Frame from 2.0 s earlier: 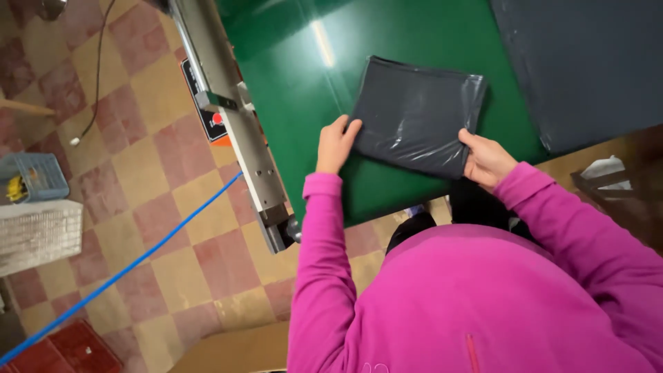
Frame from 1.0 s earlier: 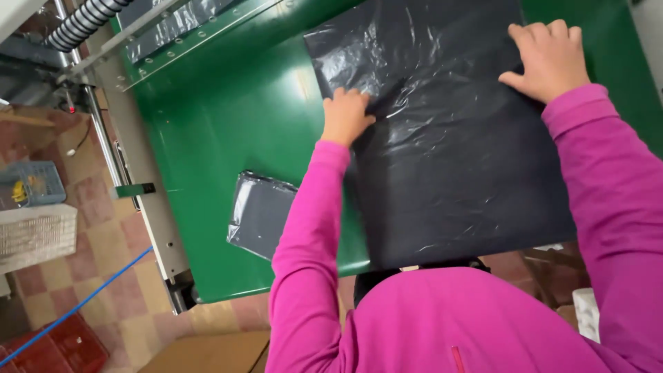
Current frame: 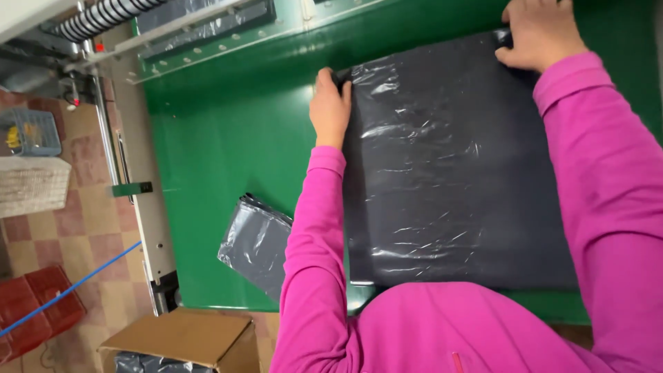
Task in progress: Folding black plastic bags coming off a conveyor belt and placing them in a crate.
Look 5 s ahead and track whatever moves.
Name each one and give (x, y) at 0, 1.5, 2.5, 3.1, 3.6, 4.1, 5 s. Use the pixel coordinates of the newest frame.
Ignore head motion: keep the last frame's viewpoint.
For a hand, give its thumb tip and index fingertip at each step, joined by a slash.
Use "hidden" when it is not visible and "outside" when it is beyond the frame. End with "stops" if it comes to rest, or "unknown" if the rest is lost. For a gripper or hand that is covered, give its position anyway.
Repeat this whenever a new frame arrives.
wide black plastic bag bundle: (456, 166) (496, 235) (517, 299) (307, 220) (299, 260) outside outside
left hand: (350, 84)/(328, 70) (456, 273)/(453, 267) (427, 314)/(421, 302) (275, 198)/(261, 191) (277, 236)/(267, 228) outside outside
right hand: (504, 48)/(515, 26) (454, 303)/(438, 286) (540, 277)/(539, 259) (339, 246)/(344, 230) (330, 251)/(345, 214) outside outside

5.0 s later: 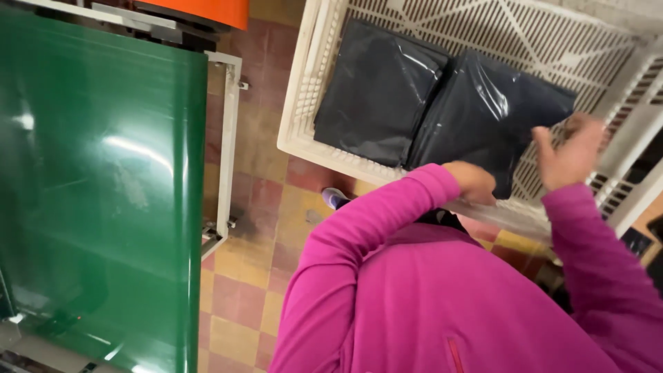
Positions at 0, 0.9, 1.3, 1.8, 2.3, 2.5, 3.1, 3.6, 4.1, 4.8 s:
wide black plastic bag bundle: hidden hidden (26, 62) (129, 93) outside (2, 96) stops
left hand: (492, 202)/(476, 196) (434, 227)/(437, 214) (149, 275)/(166, 266) (110, 327)/(115, 309) outside outside (4, 314)/(1, 320) outside outside (23, 350)/outside
right hand: (525, 136)/(538, 125) (437, 124)/(441, 114) (231, 149)/(228, 149) (215, 145)/(215, 138) outside outside/(5, 187) (112, 178)/(128, 177) outside outside (42, 271)/(13, 267)

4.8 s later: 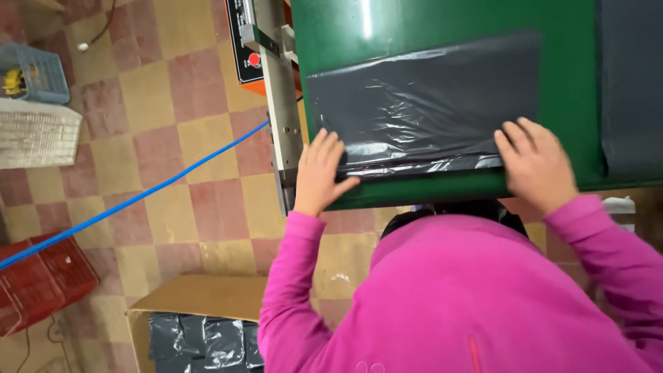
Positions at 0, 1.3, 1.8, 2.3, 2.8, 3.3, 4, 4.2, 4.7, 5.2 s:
black plastic bag bundle: (425, 109) (429, 98) (383, 100) stops
wide black plastic bag bundle: (634, 88) (634, 88) (569, 36) (585, 34) (573, 56) (595, 91) (602, 93) (630, 100) (637, 99) outside
left hand: (357, 179)/(340, 142) (394, 62)/(380, 53) outside outside outside (475, 21)/(510, 28) (534, 159)/(534, 153) (646, 153)/(619, 141) (628, 49)/(591, 57) outside
right hand: (509, 157)/(492, 132) (593, 118)/(573, 117) outside outside outside outside (597, 164)/(612, 122) (612, 173)/(605, 153) outside/(654, 141) outside

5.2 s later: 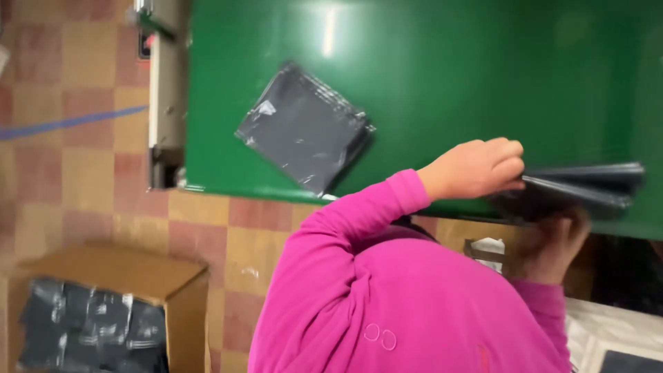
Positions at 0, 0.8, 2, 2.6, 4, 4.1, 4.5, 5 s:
wide black plastic bag bundle: (570, 190) (352, 109) outside (613, 351) hidden hidden hidden hidden
black plastic bag bundle: hidden hidden hidden hidden (190, 182) (190, 182) (190, 182) (203, 17)
wide black plastic bag bundle: hidden hidden hidden hidden hidden (423, 195) (423, 195) (485, 29)
left hand: (520, 190)/(504, 173) (313, 95)/(287, 69) outside/(577, 355) (547, 328)/(543, 313) (301, 193)/(308, 196) (287, 189)/(299, 191) (265, 182)/(288, 182) (216, 114)/(220, 100)
right hand: (568, 219)/(576, 202) (378, 132)/(392, 116) outside outside (480, 193)/(481, 186) (484, 195)/(480, 188) (496, 200)/(478, 186) outside

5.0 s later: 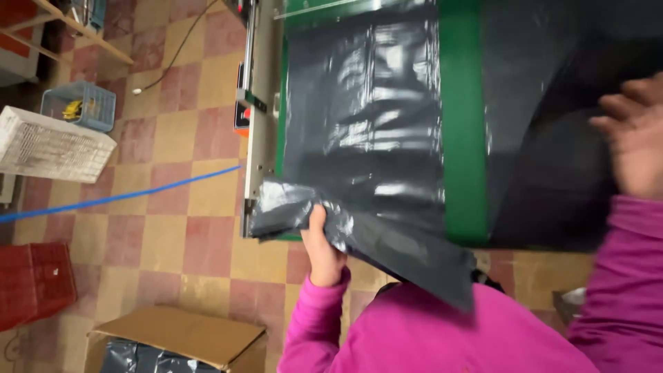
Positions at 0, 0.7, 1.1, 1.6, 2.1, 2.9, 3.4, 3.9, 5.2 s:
black plastic bag bundle: (363, 155) (378, 106) (385, 105) (379, 99) (378, 133) (397, 176) (456, 193) (455, 175) (387, 152)
wide black plastic bag bundle: (570, 124) (603, 206) (603, 206) (603, 206) (603, 206) (603, 206) (603, 206) (603, 206) (534, 143)
left hand: (318, 207)/(319, 193) (305, 185)/(289, 186) (325, 181)/(307, 169) (392, 116)/(386, 96) (299, 101)/(344, 107) (325, 225)/(319, 220) (405, 168)/(399, 180) (457, 142)/(453, 113) (485, 27)/(478, 19)
right hand: outside/(635, 84) (455, 176)/(447, 178) (484, 161)/(498, 150) (448, 52)/(466, 19) (465, 124)/(460, 123) (379, 250)/(376, 208) (461, 245)/(450, 241) (572, 220)/(560, 216) (652, 49)/(662, 52)

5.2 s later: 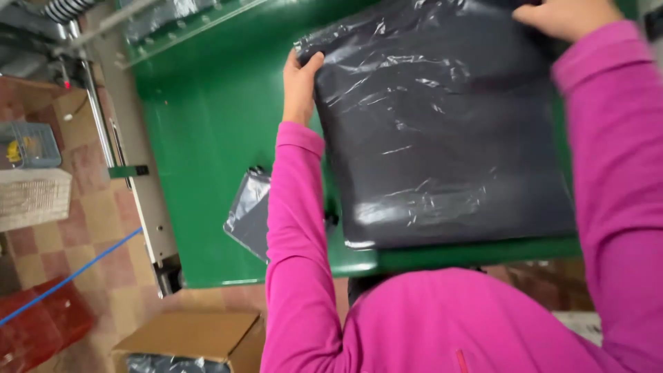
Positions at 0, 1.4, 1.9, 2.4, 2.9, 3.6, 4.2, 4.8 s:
wide black plastic bag bundle: (440, 124) (443, 169) (490, 170) (517, 156) (537, 159) (359, 163) (335, 217) outside
left hand: (324, 54)/(319, 43) (367, 231)/(353, 209) (441, 246)/(440, 232) (459, 142)/(443, 136) (475, 164)/(461, 155) (282, 176)/(263, 162) (255, 276)/(248, 270) outside
right hand: (519, 17)/(536, 12) (482, 244)/(474, 239) (440, 266)/(428, 253) (542, 221)/(520, 206) (544, 219)/(541, 212) (342, 225)/(352, 200) (324, 264)/(324, 227) outside

